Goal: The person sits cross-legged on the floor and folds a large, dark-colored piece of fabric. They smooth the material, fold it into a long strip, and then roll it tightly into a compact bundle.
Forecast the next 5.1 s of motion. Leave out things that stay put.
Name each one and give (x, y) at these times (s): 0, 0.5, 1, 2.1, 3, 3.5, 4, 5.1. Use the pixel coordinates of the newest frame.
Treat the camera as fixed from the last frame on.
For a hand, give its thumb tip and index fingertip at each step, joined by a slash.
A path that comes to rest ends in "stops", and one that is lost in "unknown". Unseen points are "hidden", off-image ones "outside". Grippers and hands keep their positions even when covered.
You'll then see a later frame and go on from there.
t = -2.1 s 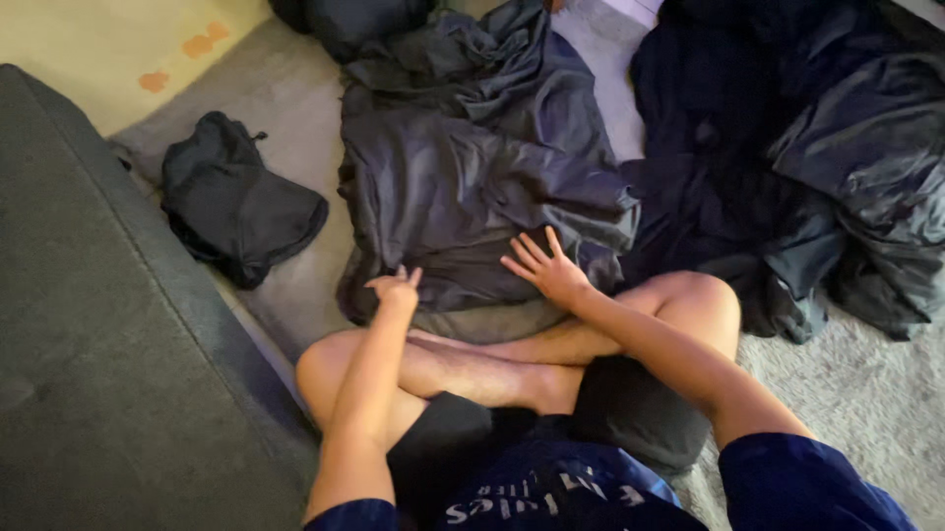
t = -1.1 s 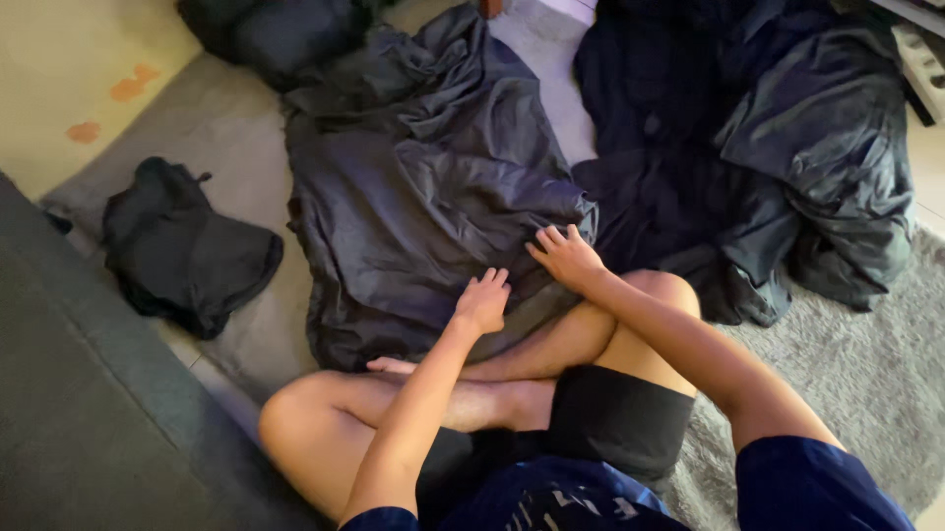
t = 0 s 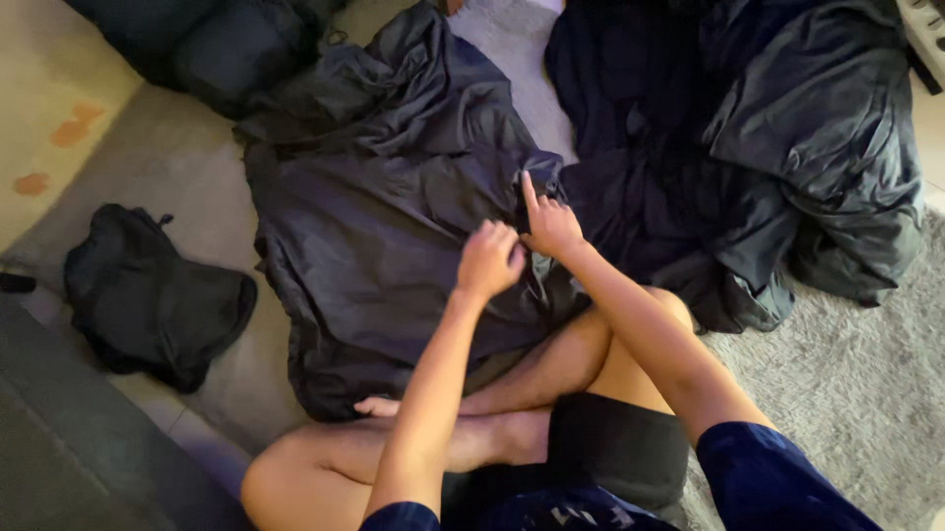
dark gray nylon sleeping bag: (406, 229) (408, 224) (410, 224) (404, 215) (398, 209) (394, 202) (403, 199) (397, 194)
left hand: (528, 251)/(522, 246) (511, 254)/(501, 236) (440, 186)/(438, 140) (405, 153)/(395, 140) (377, 136)/(340, 96) (368, 119)/(321, 72) (414, 142)/(375, 110) (455, 321)/(414, 261)
right hand: (519, 246)/(525, 173) (500, 209)/(503, 182) (491, 175)/(479, 164) (436, 159)/(428, 96) (425, 124)/(422, 65) (396, 100)/(392, 27) (406, 95)/(411, 27) (464, 302)/(465, 237)

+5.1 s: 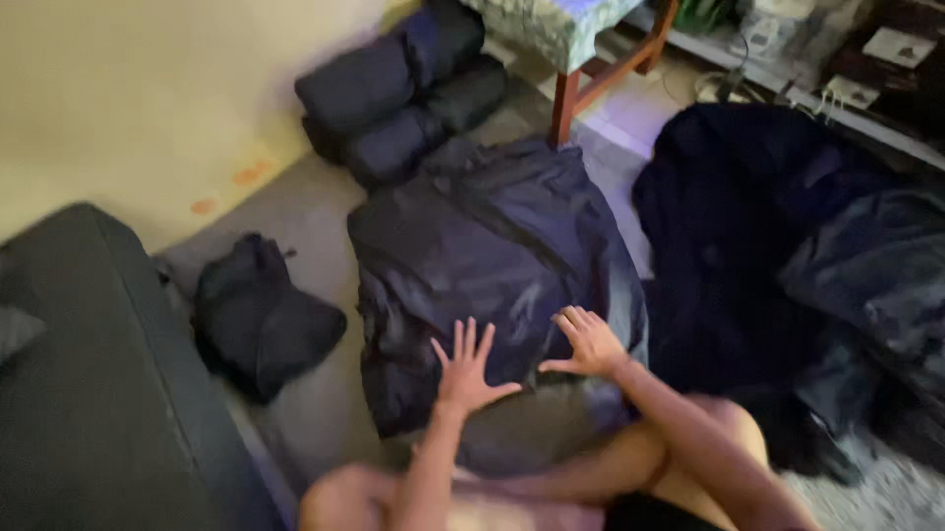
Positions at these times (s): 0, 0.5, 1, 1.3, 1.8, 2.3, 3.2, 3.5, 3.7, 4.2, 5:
dark gray nylon sleeping bag: (495, 273) (494, 272) (494, 279) (496, 282) (500, 289) (501, 285) (501, 295) (505, 300) (508, 305) (512, 266) (516, 274)
left hand: (520, 400)/(493, 334) (448, 419)/(463, 351) (436, 439)/(441, 358) (449, 448)/(448, 370) (479, 448)/(444, 373) (448, 394)/(408, 366) (395, 409)/(389, 409) (405, 363)/(380, 341) (383, 303)/(365, 304) (382, 293)/(383, 273) (409, 296)/(405, 298)
right hand: (534, 382)/(547, 322) (613, 339)/(587, 308) (619, 345)/(602, 333) (619, 386)/(588, 341) (593, 396)/(546, 360) (476, 445)/(453, 404) (409, 389)/(425, 377) (380, 326)/(386, 318) (370, 285)/(376, 281) (372, 251)/(361, 216) (391, 215)/(389, 193)

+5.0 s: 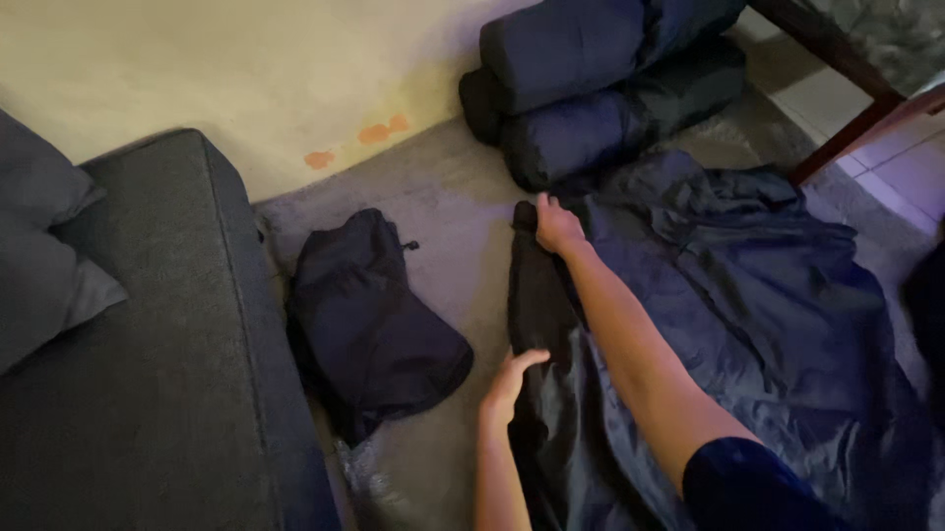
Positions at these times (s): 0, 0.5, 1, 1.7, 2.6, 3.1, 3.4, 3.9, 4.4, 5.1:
dark gray nylon sleeping bag: (709, 361) (693, 355) (695, 360) (716, 394) (719, 401) (710, 377) (690, 387) (689, 390) (688, 394) (667, 371)
left hand: (557, 353)/(535, 341) (514, 344)/(484, 362) (521, 361)/(502, 360) (560, 458)/(497, 429) outside/(561, 469) outside/(593, 477) outside/(571, 480) outside/(558, 495) (674, 490)/(665, 423) (667, 323)/(653, 285)
right hand: (539, 228)/(540, 198) (533, 214)/(532, 191) (539, 306)/(542, 273) outside/(545, 503) outside outside outside/(643, 529) outside (733, 465)/(746, 424) (721, 298)/(741, 278)

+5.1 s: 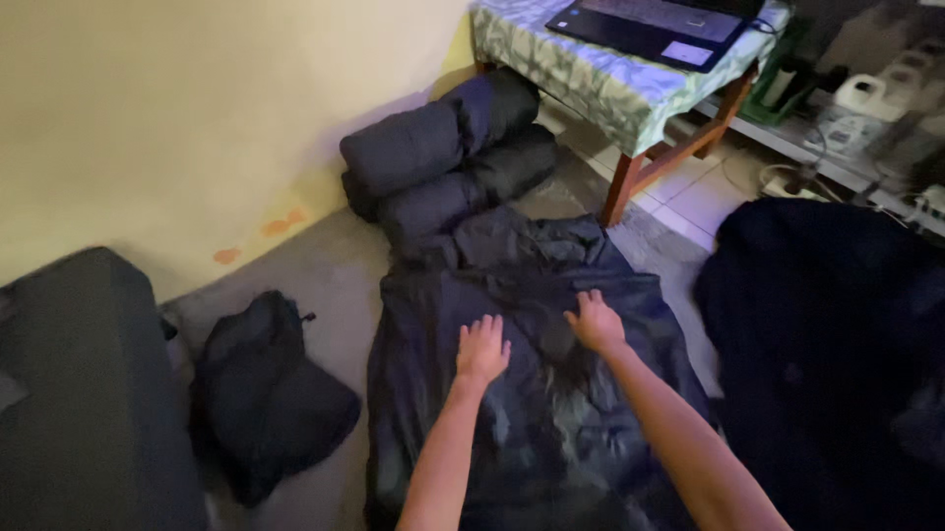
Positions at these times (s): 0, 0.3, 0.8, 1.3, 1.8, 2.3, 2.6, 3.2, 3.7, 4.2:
dark gray nylon sleeping bag: (529, 386) (531, 375) (530, 363) (526, 349) (529, 358) (533, 371) (533, 380) (529, 384) (528, 385) (531, 374)
left hand: (517, 345)/(505, 317) (466, 298)/(460, 274) (472, 289)/(462, 274) (469, 290)/(443, 247) (493, 328)/(471, 295) (492, 454)/(470, 413) (440, 485)/(379, 458) (420, 476)/(372, 494) (457, 499)/(427, 459) outside/(489, 486)
right hand: (561, 319)/(575, 301) (573, 288)/(573, 280) (556, 267)/(553, 258) (522, 263)/(529, 224) (510, 375)/(520, 348) (482, 467)/(497, 418) outside/(483, 484) outside/(501, 493) (595, 508)/(564, 465) (612, 512)/(565, 481)

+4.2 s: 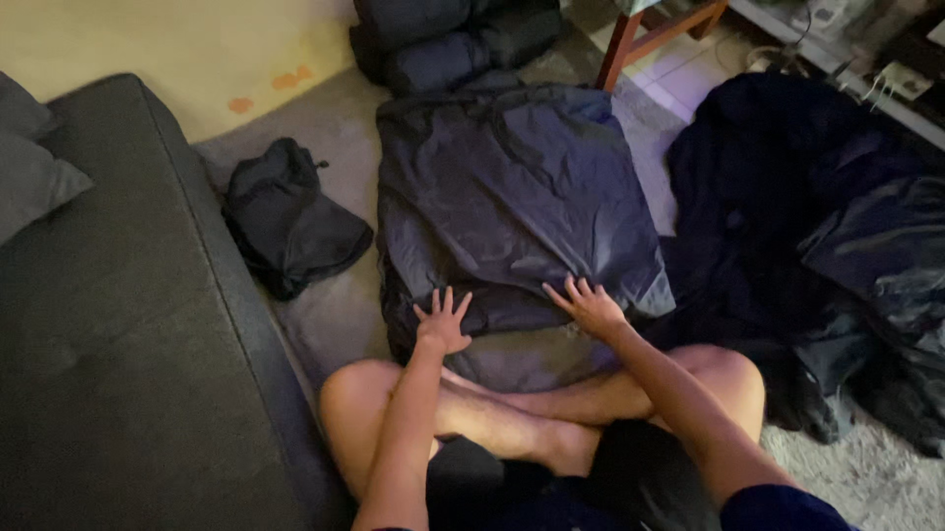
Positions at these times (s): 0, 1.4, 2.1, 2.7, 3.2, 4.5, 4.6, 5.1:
dark gray nylon sleeping bag: (517, 207) (517, 214) (522, 219) (527, 221) (527, 223) (559, 208) stops
left hand: (476, 345)/(475, 298) (452, 362)/(469, 306) (434, 309)/(391, 313) (466, 306)/(445, 274) (469, 279)/(435, 239) (509, 263)/(489, 233) (518, 253)/(496, 219) (492, 220)/(453, 195)
right hand: (572, 314)/(537, 288) (605, 322)/(586, 302) (471, 329)/(477, 295) (426, 352)/(440, 317) (481, 328)/(487, 294) (413, 182)/(405, 167) (412, 169)/(401, 156) (424, 154)/(417, 144)

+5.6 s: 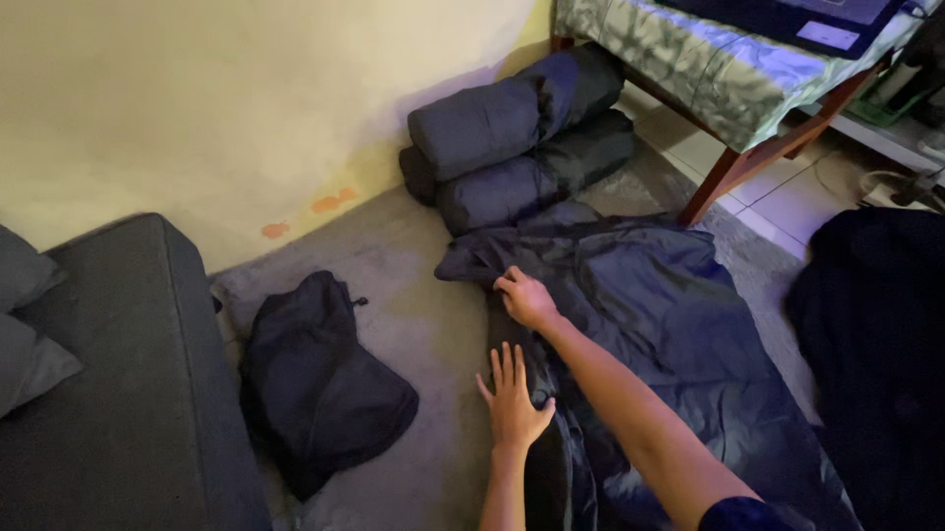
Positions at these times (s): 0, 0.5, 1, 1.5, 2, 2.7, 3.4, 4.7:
left hand: (559, 403)/(521, 347) (556, 412)/(533, 352) (568, 416)/(545, 356) (586, 416)/(562, 363) (593, 413)/(568, 367) (587, 410)/(582, 380) stops
right hand: (499, 297)/(488, 289) (518, 292)/(512, 269) (497, 291)/(504, 260) (543, 271)/(549, 259) (541, 228)/(547, 249) (516, 264)/(538, 250) (495, 309)/(515, 259) (581, 212)/(560, 193)

